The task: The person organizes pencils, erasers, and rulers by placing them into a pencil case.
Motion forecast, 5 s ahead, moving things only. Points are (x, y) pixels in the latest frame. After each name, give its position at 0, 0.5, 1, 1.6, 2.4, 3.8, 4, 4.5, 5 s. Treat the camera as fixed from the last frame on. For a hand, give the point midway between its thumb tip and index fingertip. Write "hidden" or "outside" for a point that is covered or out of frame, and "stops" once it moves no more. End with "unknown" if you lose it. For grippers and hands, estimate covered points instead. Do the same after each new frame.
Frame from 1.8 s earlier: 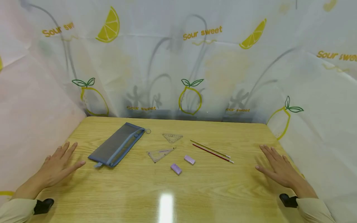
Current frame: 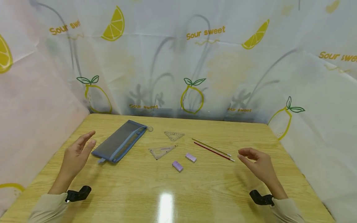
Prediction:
left hand: (90, 137) (99, 142) (105, 146) (111, 151) (112, 154) (107, 148) (106, 148) (103, 147) (100, 144)
right hand: (237, 155) (230, 158) (230, 160) (230, 162) stops

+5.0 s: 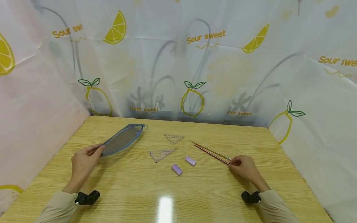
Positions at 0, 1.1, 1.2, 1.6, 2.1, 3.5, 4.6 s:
red pencil: (213, 155) (213, 154) (213, 153) (212, 151) (207, 150) (179, 144) (153, 138)
right hand: (227, 166) (227, 162) (228, 161) (230, 159) (226, 155) (201, 143) (175, 134)

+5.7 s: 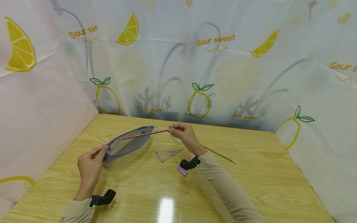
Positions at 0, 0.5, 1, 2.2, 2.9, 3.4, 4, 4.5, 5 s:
red pencil: (147, 134) (139, 141) (133, 143) (135, 145) (132, 145) (130, 145) stops
right hand: (167, 129) (158, 134) (151, 134) (146, 134) (143, 135) (145, 134) (146, 133) (148, 132) (153, 130)

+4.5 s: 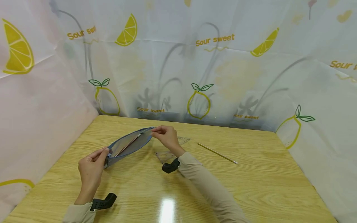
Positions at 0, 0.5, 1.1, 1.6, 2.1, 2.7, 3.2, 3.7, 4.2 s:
right hand: (148, 133) (152, 131) (157, 130) (163, 133) (169, 135) (177, 135) (186, 135) (197, 136) (207, 138)

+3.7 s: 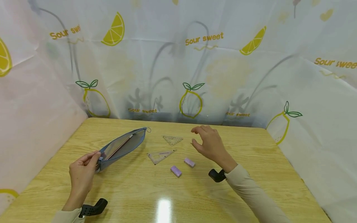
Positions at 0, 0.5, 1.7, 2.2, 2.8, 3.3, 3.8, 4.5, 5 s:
right hand: (189, 136) (199, 137) (208, 145) (210, 148) (209, 151) (208, 152) (207, 153) (209, 151) (210, 151)

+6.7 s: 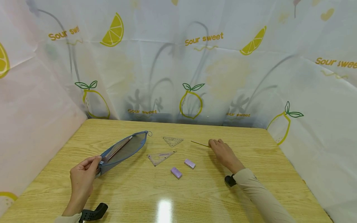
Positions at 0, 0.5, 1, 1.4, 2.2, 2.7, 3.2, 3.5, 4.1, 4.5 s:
gold pencil: (208, 146) (207, 144) (208, 143) (208, 143) (207, 142) (207, 141) (206, 141) (205, 142) (201, 142) (197, 142)
right hand: (209, 149) (208, 146) (208, 145) (208, 146) (207, 144) (207, 143) (205, 143) (203, 144) (198, 144) (194, 144)

